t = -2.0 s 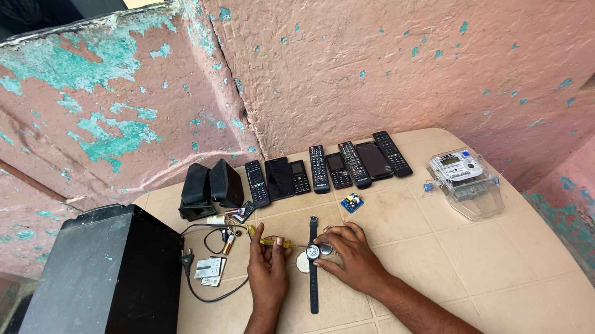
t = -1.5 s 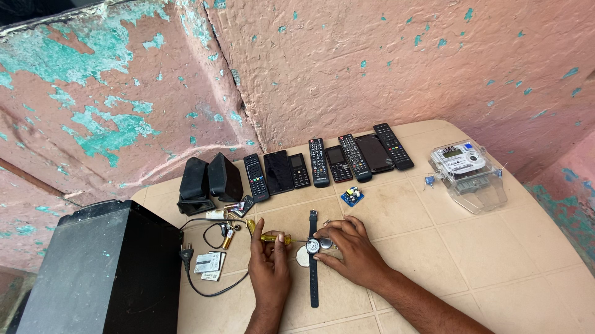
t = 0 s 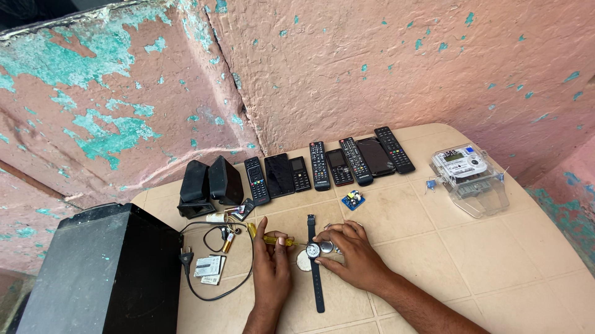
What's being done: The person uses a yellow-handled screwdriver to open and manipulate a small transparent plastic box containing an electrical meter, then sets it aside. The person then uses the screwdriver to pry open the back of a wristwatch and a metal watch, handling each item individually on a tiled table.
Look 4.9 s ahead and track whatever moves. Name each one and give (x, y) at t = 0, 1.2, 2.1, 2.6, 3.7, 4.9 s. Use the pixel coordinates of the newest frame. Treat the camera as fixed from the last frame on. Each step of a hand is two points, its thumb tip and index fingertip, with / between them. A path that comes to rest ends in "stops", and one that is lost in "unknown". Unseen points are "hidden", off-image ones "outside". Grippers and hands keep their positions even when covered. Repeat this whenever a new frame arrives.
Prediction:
right hand: (318, 265)/(319, 241) (321, 264)/(318, 243) (320, 264)/(319, 243) (321, 264)/(318, 243) (322, 265)/(319, 243) (351, 249)/(348, 229)

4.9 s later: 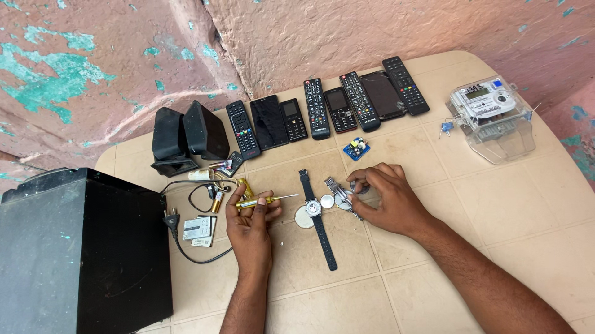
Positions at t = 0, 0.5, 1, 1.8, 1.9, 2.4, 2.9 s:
yellow-handled screwdriver: (263, 200) (265, 203) (267, 200) (318, 210) (322, 211) stops
left hand: (260, 199)/(246, 184) (262, 202)/(247, 185) (262, 199)/(260, 195) (314, 222)/(311, 207) (317, 222)/(315, 208) (318, 225)/(315, 210) (320, 227)/(316, 212)
right hand: (352, 203)/(349, 181) (353, 199)/(350, 181) (357, 195)/(353, 192) (346, 216)/(335, 181) (347, 216)/(335, 182) (343, 210)/(336, 181) (346, 205)/(341, 181)

